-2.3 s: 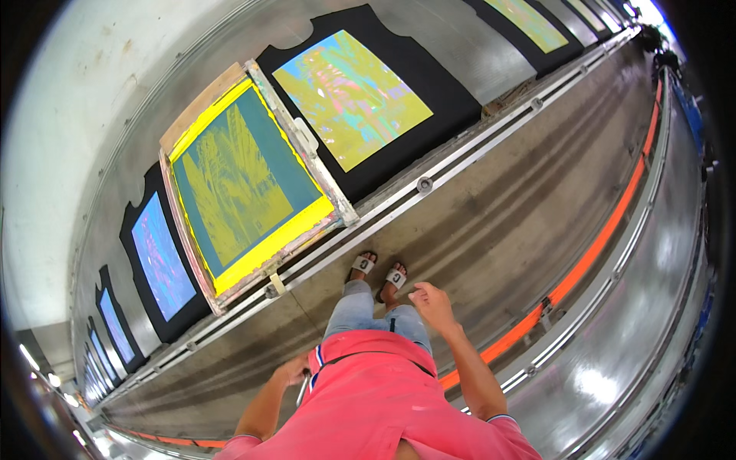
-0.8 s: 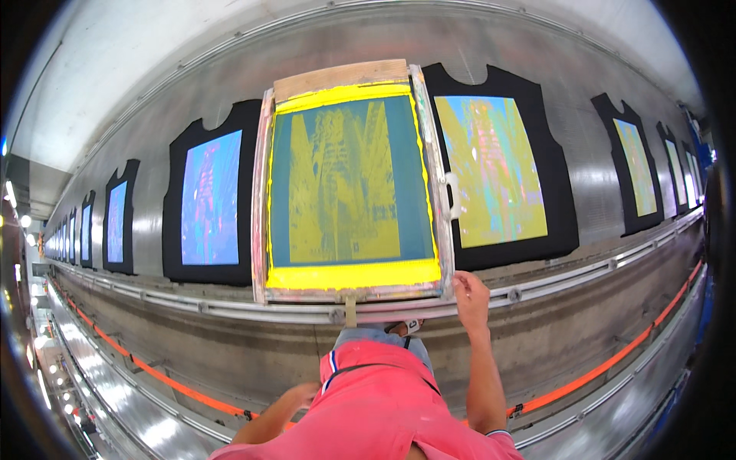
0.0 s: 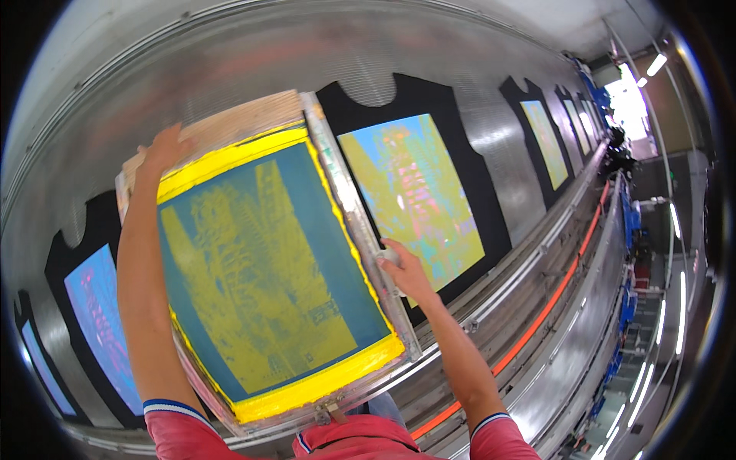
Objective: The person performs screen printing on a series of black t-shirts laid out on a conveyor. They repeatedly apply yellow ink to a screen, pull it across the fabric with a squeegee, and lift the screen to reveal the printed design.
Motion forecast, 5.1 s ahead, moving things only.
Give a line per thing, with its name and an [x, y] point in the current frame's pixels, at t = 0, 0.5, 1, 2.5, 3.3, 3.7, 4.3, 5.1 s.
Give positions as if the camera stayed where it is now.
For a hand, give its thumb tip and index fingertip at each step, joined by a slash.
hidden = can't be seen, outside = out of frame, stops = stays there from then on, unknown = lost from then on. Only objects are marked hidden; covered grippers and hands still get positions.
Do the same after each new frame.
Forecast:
screen printing frame: [267, 264] [271, 262] [279, 257] [157, 294] [162, 301] [154, 310] stops
wooden squeegee: [219, 131] [209, 166] [143, 325] [168, 406] [182, 391] [118, 324] [86, 239] [109, 304]
left hand: [191, 143]/[175, 124] [190, 192]/[169, 185] [193, 354]/[189, 337] [160, 404]/[162, 393] [176, 393]/[176, 385] [118, 323]/[120, 315] [73, 259]/[73, 251] [95, 318]/[95, 312]
right hand: [382, 260]/[387, 240] [381, 249]/[382, 246] [394, 229]/[394, 228] [225, 273]/[226, 268] [222, 281]/[228, 277] [153, 299]/[156, 283] [134, 204]/[131, 195] [156, 277]/[150, 272]

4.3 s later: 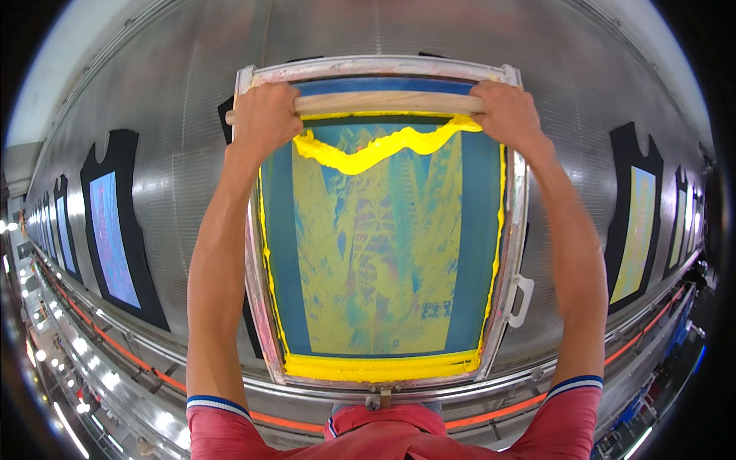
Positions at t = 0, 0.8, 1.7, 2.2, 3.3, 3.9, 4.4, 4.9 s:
screen printing frame: [379, 230] [379, 230] [379, 230] [376, 230] [389, 235] [302, 215] [292, 207] [287, 208]
wooden squeegee: [377, 103] [380, 214] [382, 372] [380, 360] [370, 370] [310, 355] [302, 354] [300, 354]
left hand: [289, 115]/[294, 104] [295, 218]/[303, 209] [315, 371]/[319, 362] [358, 363]/[364, 356] [354, 371]/[357, 363] [274, 358]/[279, 347] [265, 358]/[269, 347] [265, 358]/[266, 348]
right hand: [482, 113]/[474, 98] [485, 217]/[479, 207] [449, 374]/[450, 366] [513, 255]/[514, 244] [539, 276]/[534, 272] [445, 270]/[445, 263] [425, 272]/[428, 263] [421, 270]/[426, 263]

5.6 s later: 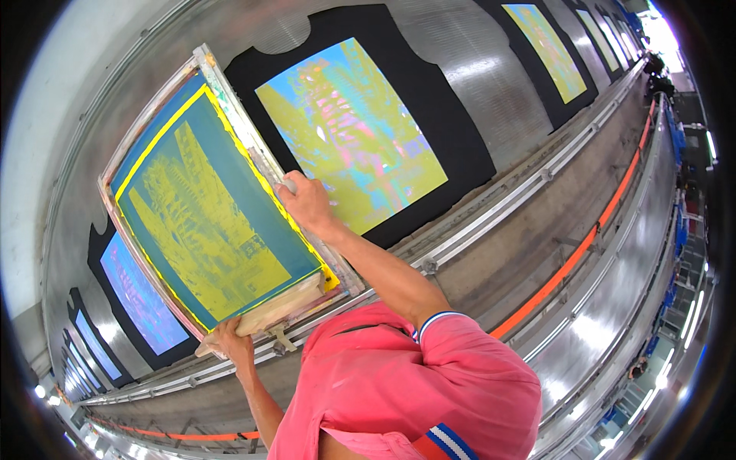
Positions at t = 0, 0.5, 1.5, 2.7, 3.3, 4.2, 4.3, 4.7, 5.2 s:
screen printing frame: [209, 207] [206, 207] [219, 211] [216, 222] [209, 217] [203, 209] stops
wooden squeegee: [267, 314] [264, 314] [267, 317] [261, 322] [262, 326] stops
left hand: [242, 329]/[240, 319] [243, 328]/[239, 320] [240, 332]/[238, 323] [229, 335]/[227, 327] [238, 339]/[234, 333] [245, 342]/[238, 338] stops
right hand: [280, 187]/[287, 183] [280, 187]/[288, 181] [284, 192]/[292, 182] [480, 218]/[486, 204] [484, 222]/[487, 209] [490, 229]/[491, 215] stops

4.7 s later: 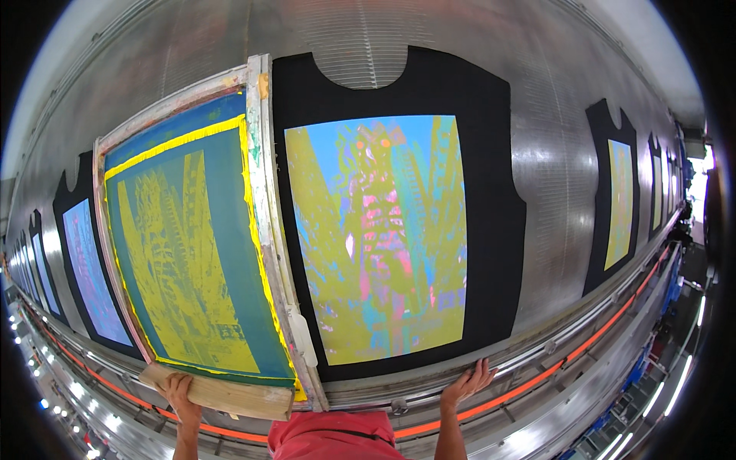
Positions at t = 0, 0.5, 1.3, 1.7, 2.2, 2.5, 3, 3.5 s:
screen printing frame: [184, 244] [185, 238] [186, 278] [189, 298] [195, 290] stops
wooden squeegee: [219, 394] [218, 399] [222, 379] [233, 369] [241, 352] [229, 337] stops
left hand: [197, 388]/[190, 380] [196, 390]/[189, 383] [196, 382]/[195, 371] [204, 388]/[204, 371] [211, 381]/[207, 368] [210, 408]/[203, 405] [251, 445]/[253, 447] [218, 450]/[217, 449]
right hand: [471, 373]/[480, 360] [472, 376]/[481, 362] [475, 361]/[484, 350] [479, 348]/[489, 340] [385, 408]/[395, 400] [311, 423]/[318, 416] [337, 419]/[341, 412] [346, 414]/[349, 407]

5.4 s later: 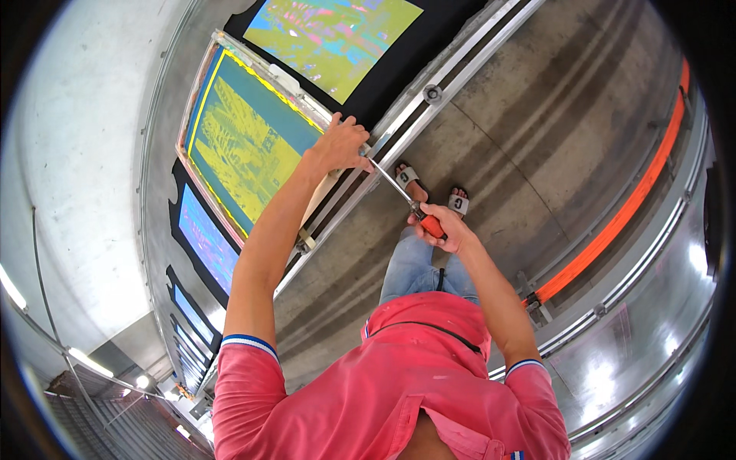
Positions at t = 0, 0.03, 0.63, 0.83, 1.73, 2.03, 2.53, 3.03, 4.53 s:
screen printing frame: [251, 144] [251, 144] [251, 144] [251, 144] [251, 144] [251, 144] [251, 144] [251, 144] [239, 217]
wooden squeegee: [319, 195] [319, 195] [319, 195] [319, 195] [319, 195] [319, 195] [319, 195] [319, 195] [281, 265]
red-handled screwdriver: [414, 207] [414, 207] [414, 206] [430, 218] hidden hidden hidden hidden hidden
left hand: [369, 171]/[359, 144] [369, 171]/[359, 144] [369, 171]/[359, 144] [368, 169]/[359, 141] [399, 327]/[403, 315] [392, 331]/[397, 320] [384, 318]/[391, 310] [360, 301]/[359, 297] [259, 282]/[258, 276]
right hand: [424, 204]/[414, 221] [423, 204]/[414, 220] [422, 209]/[419, 220] [440, 228]/[437, 235] [451, 213]/[454, 196] [439, 226]/[442, 213] [427, 238]/[430, 227] [365, 118]/[371, 110] [247, 149]/[253, 148]

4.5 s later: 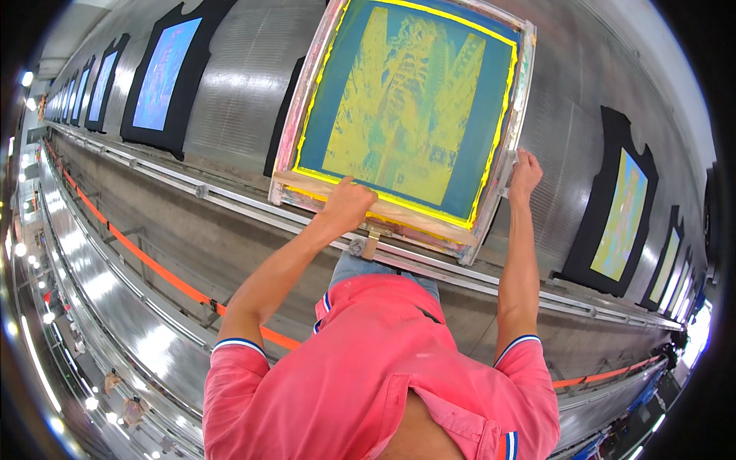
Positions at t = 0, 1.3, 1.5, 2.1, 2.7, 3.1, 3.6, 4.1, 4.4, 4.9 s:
screen printing frame: [403, 121] [402, 111] [402, 111] [402, 111] [402, 111] [402, 111] [404, 107] [419, 111] [411, 111] [406, 112]
wooden squeegee: [377, 209] [431, 25] [430, 28] [415, 69] [378, 204] [373, 205] [373, 210] [393, 223] [388, 219] [381, 212]
left hand: [360, 209]/[368, 203] [398, 14]/[396, 5] [380, 12]/[379, 5] [361, 47]/[367, 46] [312, 186]/[326, 172] [329, 197]/[333, 181] [346, 206]/[358, 195] [367, 222]/[371, 211] [366, 218]/[369, 206] [357, 211]/[361, 198]
right hand: [520, 150]/[516, 150] [501, 49]/[502, 43] [499, 44]/[499, 36] [491, 90]/[490, 83] [450, 228]/[450, 222] [459, 200]/[477, 181] [514, 151]/[514, 156] [532, 153]/[527, 162] [529, 156]/[523, 164] [527, 152]/[521, 160]

